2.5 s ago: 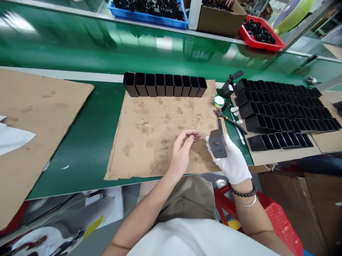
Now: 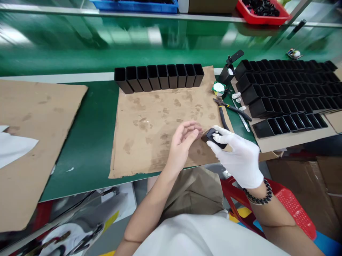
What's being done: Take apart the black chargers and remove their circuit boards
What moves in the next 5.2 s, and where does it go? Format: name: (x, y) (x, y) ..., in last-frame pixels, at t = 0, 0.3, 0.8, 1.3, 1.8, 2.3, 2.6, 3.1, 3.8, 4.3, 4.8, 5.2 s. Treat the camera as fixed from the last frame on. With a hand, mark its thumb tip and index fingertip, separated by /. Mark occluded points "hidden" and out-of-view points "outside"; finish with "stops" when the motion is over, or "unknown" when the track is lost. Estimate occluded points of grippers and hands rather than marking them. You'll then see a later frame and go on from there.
black charger with loose plug cap: (213, 138) (212, 138) (213, 139) (213, 140) (201, 149) (188, 150) (187, 150) (186, 150) (186, 148) (184, 148) (184, 142) (185, 141)
left hand: (199, 128)/(196, 123) (199, 134)/(197, 128) (207, 137)/(206, 130) (206, 142)/(206, 128) (214, 157)/(205, 139) (202, 160)/(193, 139) (201, 161)/(195, 138) (204, 161)/(196, 138) (195, 163)/(193, 137) (190, 164)/(199, 143) (197, 152)/(186, 131) (194, 147)/(187, 130)
right hand: (210, 141)/(210, 140) (208, 141)/(208, 140) (208, 142)/(209, 138) (207, 143)/(207, 128) (203, 145)/(205, 133) (188, 154)/(192, 140) (188, 153)/(193, 139) (190, 154)/(194, 140) (187, 148)/(191, 135) (190, 135)/(193, 139) (183, 142)/(190, 126) (186, 148)/(193, 134)

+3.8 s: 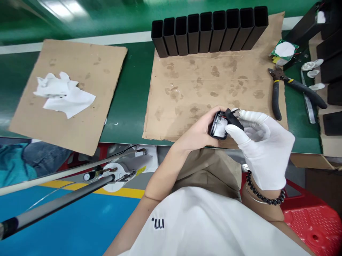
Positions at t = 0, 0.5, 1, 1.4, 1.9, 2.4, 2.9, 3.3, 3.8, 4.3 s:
black charger with loose plug cap: (220, 125) (219, 125) (219, 119) (220, 118) (221, 120) (221, 118) (221, 116) (238, 101) (241, 107) (272, 87)
left hand: (227, 144)/(231, 116) (223, 143)/(237, 123) (232, 133)/(223, 106) (228, 127)/(224, 105) (213, 131)/(220, 108) (196, 122)/(194, 105) (195, 120)/(196, 109) (193, 119)/(195, 110) (195, 102)/(200, 94) (198, 23)/(193, 13)
right hand: (223, 125)/(231, 111) (231, 110)/(231, 117) (219, 118)/(230, 100) (220, 126)/(235, 110) (218, 133)/(217, 118) unknown

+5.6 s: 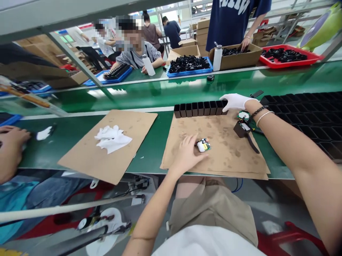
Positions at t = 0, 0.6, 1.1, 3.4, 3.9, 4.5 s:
black charger casing: (225, 107) (216, 143) hidden (209, 154) stops
green circuit board with plug cap: (203, 146) (201, 149) (225, 164) (224, 157) (220, 156) (215, 156)
left hand: (204, 154)/(199, 136) (200, 154)/(199, 139) (231, 156)/(241, 123) (212, 163)/(223, 144) (218, 166)/(221, 142) (214, 168)/(217, 142)
right hand: (217, 101)/(221, 99) (215, 153)/(201, 145) (228, 169)/(222, 154) (224, 167)/(214, 157) (223, 164)/(214, 158) (221, 161)/(215, 161)

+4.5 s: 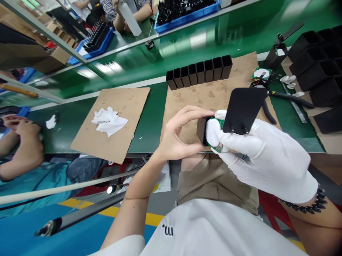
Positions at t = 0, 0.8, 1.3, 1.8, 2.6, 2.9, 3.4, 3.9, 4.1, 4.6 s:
black charger casing: (204, 131) (208, 136) (212, 151) (218, 127) (220, 121) (219, 125) (221, 127) (222, 127) (220, 126) (236, 122)
green circuit board with plug cap: (215, 134) (214, 138) (216, 150) (223, 125) hidden hidden hidden hidden hidden hidden
left hand: (213, 149)/(216, 116) (213, 147)/(213, 121) (211, 167)/(218, 138) (224, 134)/(218, 119) (215, 134)/(209, 120) (208, 127)/(210, 116) (213, 123)/(225, 117) (217, 125)/(226, 119) (218, 125)/(227, 119) (199, 114)/(200, 109)
right hand: (222, 141)/(214, 141) (218, 143)/(210, 139) (231, 138)/(217, 123) (223, 121)/(224, 115) (223, 128)/(218, 119) (218, 131)/(214, 123) (218, 135)/(223, 119) (219, 135)/(221, 121) (219, 133)/(214, 126) (229, 132)/(224, 122)

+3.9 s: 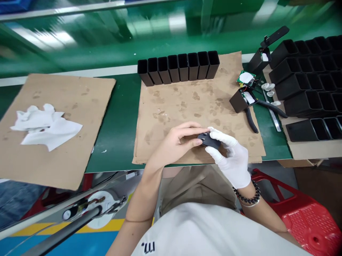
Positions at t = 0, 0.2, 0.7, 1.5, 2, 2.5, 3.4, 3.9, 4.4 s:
black charger casing: (209, 141) (207, 140) (225, 136) (217, 137) (215, 137) (218, 138) (208, 142) (202, 138) (183, 127)
left hand: (204, 140)/(214, 133) (205, 140)/(215, 133) (184, 125)/(184, 118) (212, 132)/(217, 130) (188, 124)/(186, 117) (210, 131)/(217, 129) (220, 154)/(202, 132) (222, 148)/(190, 140) (198, 130)/(176, 126)
right hand: (206, 148)/(208, 133) (206, 146)/(200, 139) (217, 147)/(212, 135) (210, 141)/(209, 135) (216, 143)/(215, 139) (213, 143)/(210, 137) (224, 135)/(208, 133) (221, 142)/(204, 142) (211, 145)/(201, 130)

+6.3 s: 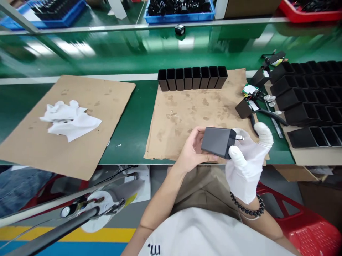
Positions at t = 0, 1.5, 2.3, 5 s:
black charger casing: (217, 142) (232, 114) (218, 45) (124, 47)
black charger casing: (222, 77) (222, 77) (222, 77) (205, 136)
left hand: (225, 160)/(211, 133) (195, 135)/(195, 125) (197, 138)/(200, 131) (228, 169)/(247, 137)
right hand: (226, 145)/(254, 125) (239, 107)/(233, 103) (213, 47)/(219, 32) unknown

